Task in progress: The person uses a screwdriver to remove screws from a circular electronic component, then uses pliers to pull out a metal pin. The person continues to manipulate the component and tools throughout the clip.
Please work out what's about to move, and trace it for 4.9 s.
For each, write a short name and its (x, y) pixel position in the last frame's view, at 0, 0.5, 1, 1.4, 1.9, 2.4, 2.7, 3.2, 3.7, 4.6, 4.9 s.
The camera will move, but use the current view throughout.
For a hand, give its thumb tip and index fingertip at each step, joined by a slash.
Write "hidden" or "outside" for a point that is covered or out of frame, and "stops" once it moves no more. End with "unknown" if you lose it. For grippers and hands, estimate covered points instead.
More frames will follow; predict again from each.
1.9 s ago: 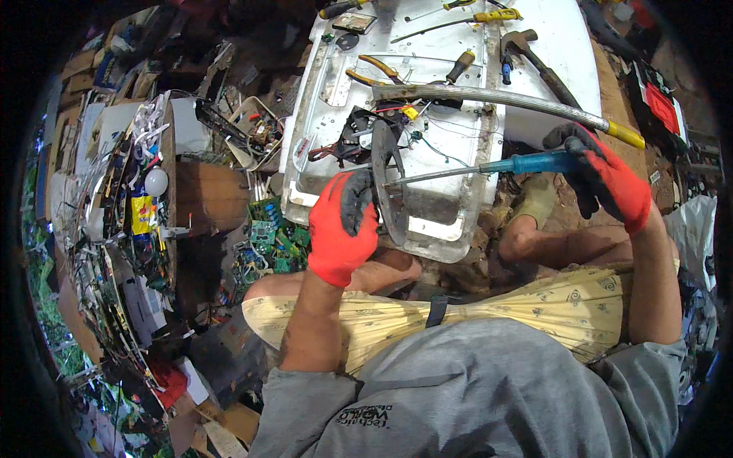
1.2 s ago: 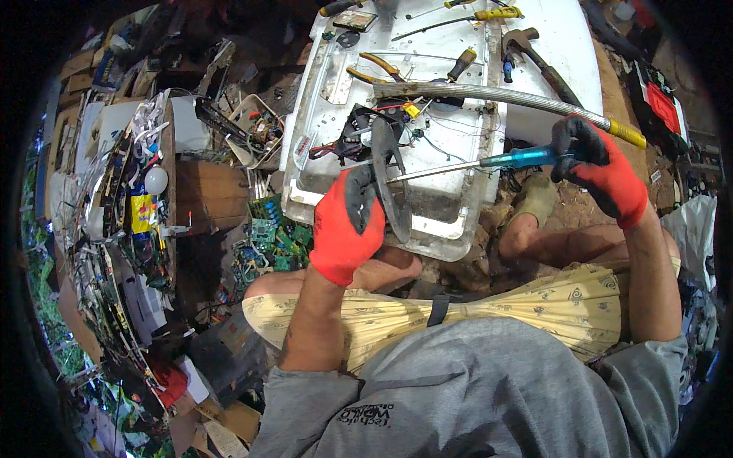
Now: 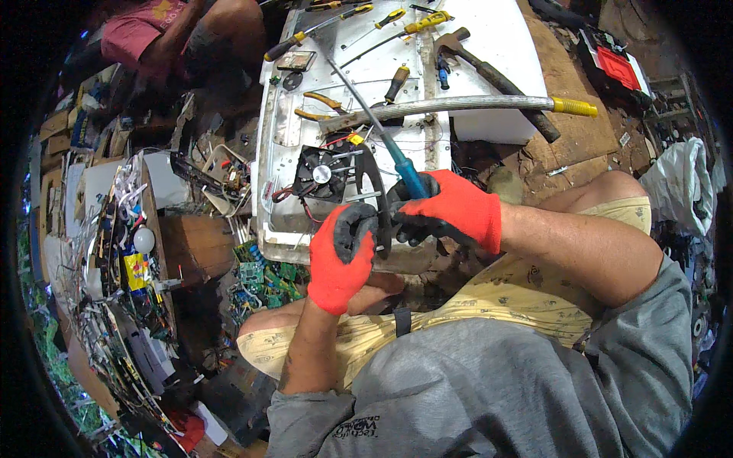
black ring plate with metal pins: (377, 199) (374, 208) (373, 213) (368, 213) (396, 218) (404, 218) (405, 221) (408, 227) (409, 233) (377, 209) (345, 220)
long blue-handled screwdriver: (384, 136) (381, 147) (396, 126) (395, 125) (394, 137) (402, 133) (402, 133) (405, 138) (402, 141) (374, 167) (379, 170)
left hand: (369, 236)/(364, 216) (371, 239)/(368, 218) (342, 224)/(350, 207) (330, 225)/(333, 205) (324, 224)/(322, 207) (314, 217)/(312, 205) (309, 203)/(312, 189) (277, 203)/(276, 189) (257, 194)/(255, 178) (400, 254)/(375, 206) (317, 237)/(318, 208)
right hand: (402, 213)/(400, 212) (394, 223)/(396, 223) (397, 189)/(399, 181) (395, 177)/(394, 174) (419, 191)/(421, 186) (428, 188)/(429, 186) (430, 190)/(432, 188) (432, 193)/(437, 196) (434, 199)/(431, 196) (420, 215)/(400, 199) (444, 221)/(415, 185)

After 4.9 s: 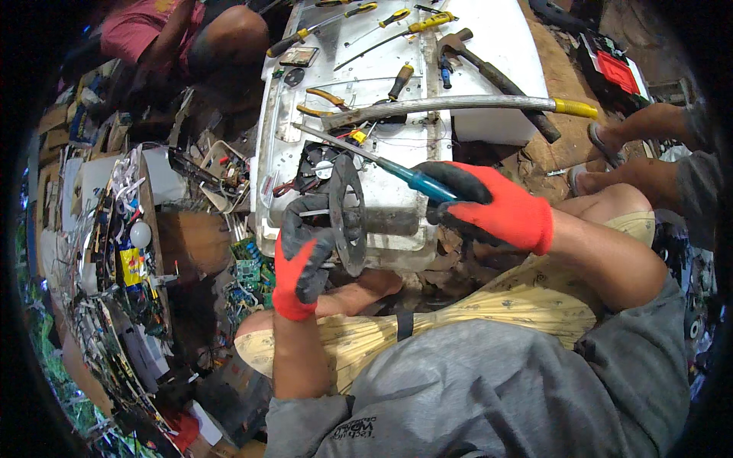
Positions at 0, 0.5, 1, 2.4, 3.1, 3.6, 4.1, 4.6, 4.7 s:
black ring plate with metal pins: (347, 214) (325, 211) (332, 216) (338, 230) (336, 224) (335, 220) stops
long blue-handled screwdriver: (384, 164) (414, 204) (412, 208) (415, 230) (420, 206) (414, 195) (411, 173) (408, 169) (406, 169)
left hand: (319, 231)/(320, 202) (287, 209)/(295, 194) (292, 210)/(301, 197) (314, 224)/(321, 212) (307, 210)/(318, 203) (303, 207)/(311, 194) (299, 210)/(306, 198) stops
right hand: (448, 216)/(419, 180) (492, 230)/(462, 194) (486, 233)/(459, 199) (488, 235)/(471, 232) (490, 215)/(473, 191) (493, 168)/(484, 170) (503, 148)/(489, 145) (507, 145)/(490, 121) (501, 145)/(484, 121)

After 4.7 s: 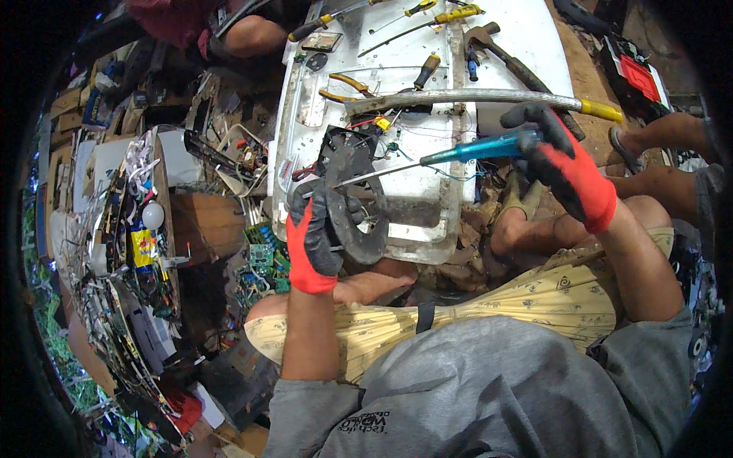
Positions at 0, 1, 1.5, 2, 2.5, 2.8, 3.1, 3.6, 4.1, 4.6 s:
black ring plate with metal pins: (356, 204) (357, 201) (361, 205) (359, 208) (356, 206) (354, 208) (356, 203) (360, 201) (363, 203) (378, 209)
long blue-handled screwdriver: (432, 159) (433, 158) (436, 156) (433, 162) (433, 162) (429, 164) (428, 158) (445, 161) (456, 175) (476, 128)
left hand: (318, 195)/(327, 187) (321, 195)/(329, 179) (322, 195)/(329, 184) (313, 196)/(338, 195) (313, 195)/(329, 185) (307, 196)/(329, 191) (313, 195)/(323, 179) (325, 193)/(337, 182) (338, 194)/(339, 177) (357, 198)/(365, 183)
right hand: (530, 141)/(512, 116) (528, 134)/(509, 121) (534, 123)/(519, 116) (532, 139)/(515, 127) (526, 139)/(509, 133) (523, 142)/(507, 132) (530, 135)/(512, 117) (536, 141)/(519, 128) (524, 193)/(502, 157) (492, 194)/(477, 167)

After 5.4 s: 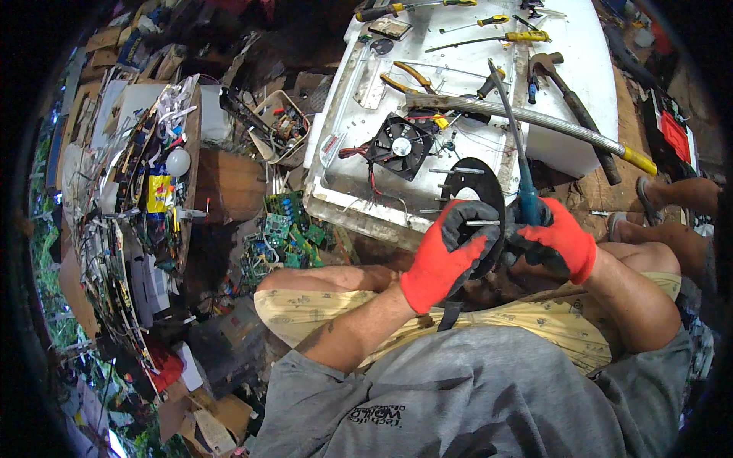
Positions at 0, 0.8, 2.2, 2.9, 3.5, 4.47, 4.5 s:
black ring plate with metal pins: (473, 215) (484, 218) (482, 274) (389, 342) (414, 319) (434, 302) (438, 301)
long blue-handled screwdriver: (522, 160) (516, 174) (485, 152) (511, 204) (465, 193) (450, 155) (450, 155)
left hand: (484, 236)/(486, 216) (488, 243)/(490, 220) (486, 333)/(501, 294) (386, 397)/(398, 361) (403, 366)/(412, 330) (405, 339)/(424, 303) (404, 339)/(423, 302)
right hand: (519, 235)/(513, 209) (523, 243)/(513, 214) (517, 207)/(511, 166) (486, 225)/(479, 208) (487, 223)/(484, 193) (539, 47)/(523, 23) (537, 49)/(521, 26)

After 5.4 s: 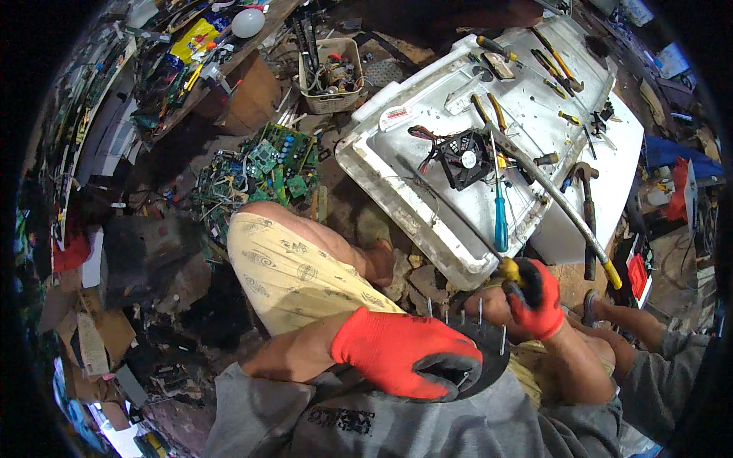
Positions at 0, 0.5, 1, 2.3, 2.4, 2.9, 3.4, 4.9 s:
long yellow-handled screwdriver: (472, 236) (412, 235) (395, 218) (436, 233) (438, 230) (441, 237) (440, 242) (414, 156)
right hand: (508, 291)/(515, 265) (468, 278)/(466, 252) (456, 267)/(452, 242) (480, 258)/(461, 280) (482, 260)/(466, 283) (481, 266)/(465, 286) (482, 269)/(465, 285) (456, 195)/(466, 188)

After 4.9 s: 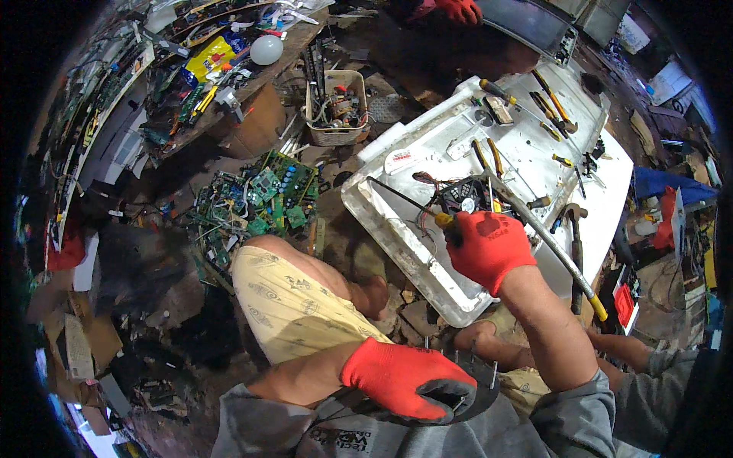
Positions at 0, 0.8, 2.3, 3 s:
black ring plate with metal pins: (464, 384) (474, 385) (475, 309) (476, 308)
long yellow-handled screwdriver: (425, 210) (483, 279) (610, 234) (663, 264)
left hand: (438, 419)/(464, 401) (441, 416)/(471, 392) (466, 300)/(466, 296) (464, 298)/(462, 284)
right hand: (455, 240)/(465, 233) (519, 311)/(498, 310) (602, 270)/(604, 256) (648, 293)/(647, 279)

